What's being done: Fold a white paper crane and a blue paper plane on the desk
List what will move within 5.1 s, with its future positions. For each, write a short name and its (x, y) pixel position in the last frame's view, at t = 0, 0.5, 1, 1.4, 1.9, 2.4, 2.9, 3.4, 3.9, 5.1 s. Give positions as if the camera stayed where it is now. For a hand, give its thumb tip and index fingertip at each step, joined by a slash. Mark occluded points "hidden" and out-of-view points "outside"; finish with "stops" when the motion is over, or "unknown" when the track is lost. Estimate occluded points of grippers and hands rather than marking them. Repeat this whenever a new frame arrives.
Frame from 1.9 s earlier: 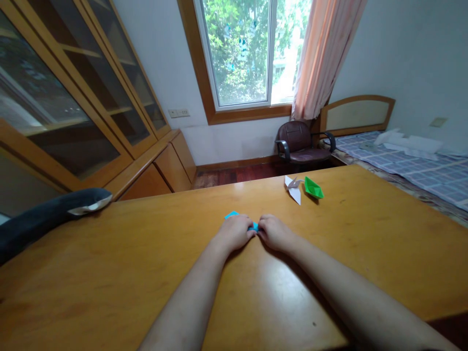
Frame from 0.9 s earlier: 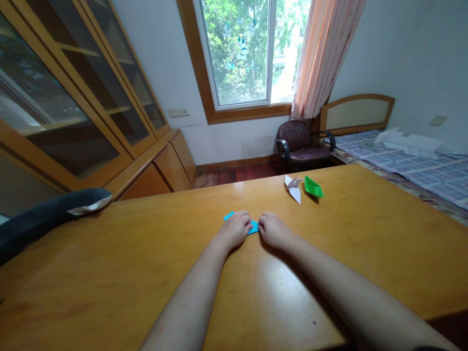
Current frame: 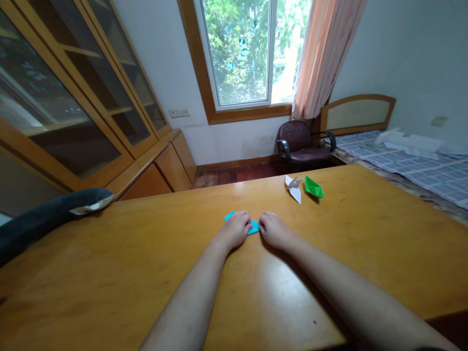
right hand: (261, 225)/(261, 229) (263, 227)/(260, 231) (262, 229)/(260, 233) (261, 230)/(257, 231) (258, 241)/(254, 236) (258, 240)/(255, 238) (261, 239)/(258, 237) (261, 238)/(258, 237) (266, 236)/(263, 234) (264, 227)/(255, 229)

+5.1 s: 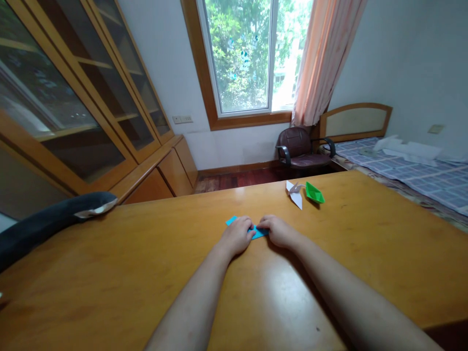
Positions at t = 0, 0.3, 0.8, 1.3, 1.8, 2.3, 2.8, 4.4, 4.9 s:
blue folded paper plane: (255, 232) (256, 232) (255, 232) (254, 232) (254, 231) (256, 231) (257, 230) (244, 231) (242, 230)
left hand: (254, 232)/(253, 232) (254, 232)/(252, 233) (253, 231)/(251, 232) (252, 229)/(251, 232) (253, 231)/(252, 230) (254, 230)/(253, 229) (254, 230)/(253, 229) (238, 230)/(240, 234) unknown
right hand: (265, 232)/(256, 234) (264, 231)/(256, 234) (264, 231)/(257, 235) (264, 231)/(257, 235) (262, 232)/(257, 235) (266, 245)/(262, 241) (276, 240)/(274, 238) (253, 236)/(251, 240) (251, 237)/(250, 241)

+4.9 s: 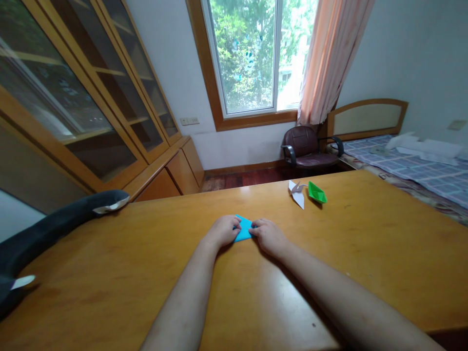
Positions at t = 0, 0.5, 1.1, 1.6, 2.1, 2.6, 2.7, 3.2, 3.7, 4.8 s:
right hand: (253, 235)/(251, 238) (253, 235)/(251, 238) (252, 236)/(251, 238) (251, 236)/(248, 236) (252, 236)/(249, 233) (247, 241)/(249, 234) (247, 241)/(249, 233) (250, 263)/(244, 231) (249, 265)/(242, 240) (245, 266)/(239, 239)

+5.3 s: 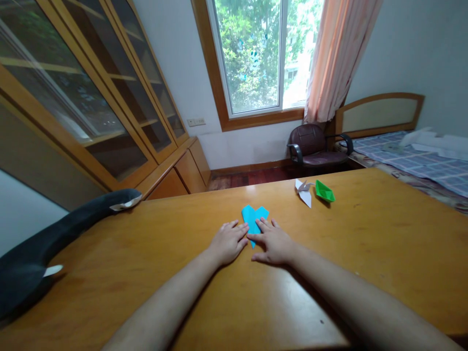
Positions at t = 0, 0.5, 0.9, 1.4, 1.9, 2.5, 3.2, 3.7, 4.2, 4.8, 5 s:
left hand: (247, 239)/(250, 227) (246, 218)/(245, 210) (255, 225)/(258, 222) (254, 222)/(254, 212) (248, 216)/(245, 214) (254, 221)/(253, 223) (255, 221)/(253, 224) (255, 222)/(252, 224) (254, 223)/(252, 226) (257, 238)/(256, 226) (258, 236)/(256, 223)
right hand: (253, 263)/(247, 235) (253, 262)/(248, 237) (253, 263)/(246, 236) (253, 263)/(247, 236) (255, 262)/(251, 240) (266, 232)/(259, 232) (266, 233)/(259, 235) (265, 233)/(259, 236) stops

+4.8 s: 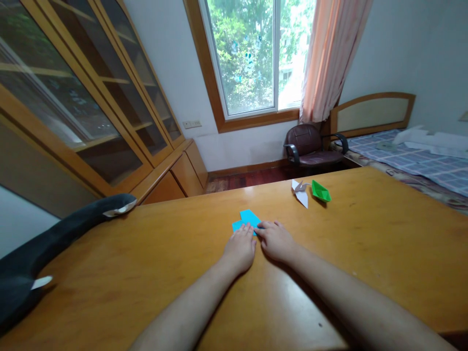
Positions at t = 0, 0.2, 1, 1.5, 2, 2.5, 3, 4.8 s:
left hand: (254, 241)/(253, 229) (255, 239)/(253, 225) (252, 229)/(256, 220) (252, 230)/(253, 218) (255, 236)/(252, 218) (256, 243)/(253, 217) (257, 243)/(250, 215) unknown
right hand: (261, 238)/(253, 234) (261, 239)/(255, 236) (258, 238)/(253, 237) (256, 237)/(249, 226) (254, 238)/(247, 228) (257, 246)/(247, 239) stops

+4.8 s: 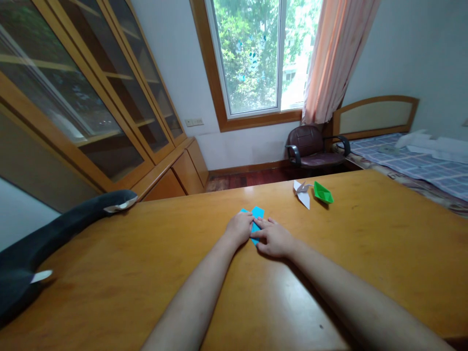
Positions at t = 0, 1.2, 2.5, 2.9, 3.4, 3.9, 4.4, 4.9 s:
blue folded paper plane: (254, 224) (252, 224) (261, 225) (262, 224) (263, 226) (263, 226) (262, 227) (266, 209)
right hand: (259, 246)/(249, 238) (263, 240)/(254, 233) (265, 241)/(265, 236) (274, 235)/(269, 234) (275, 231)/(270, 233) (274, 230)/(270, 232) (273, 230)/(269, 232) (272, 210)/(277, 199)

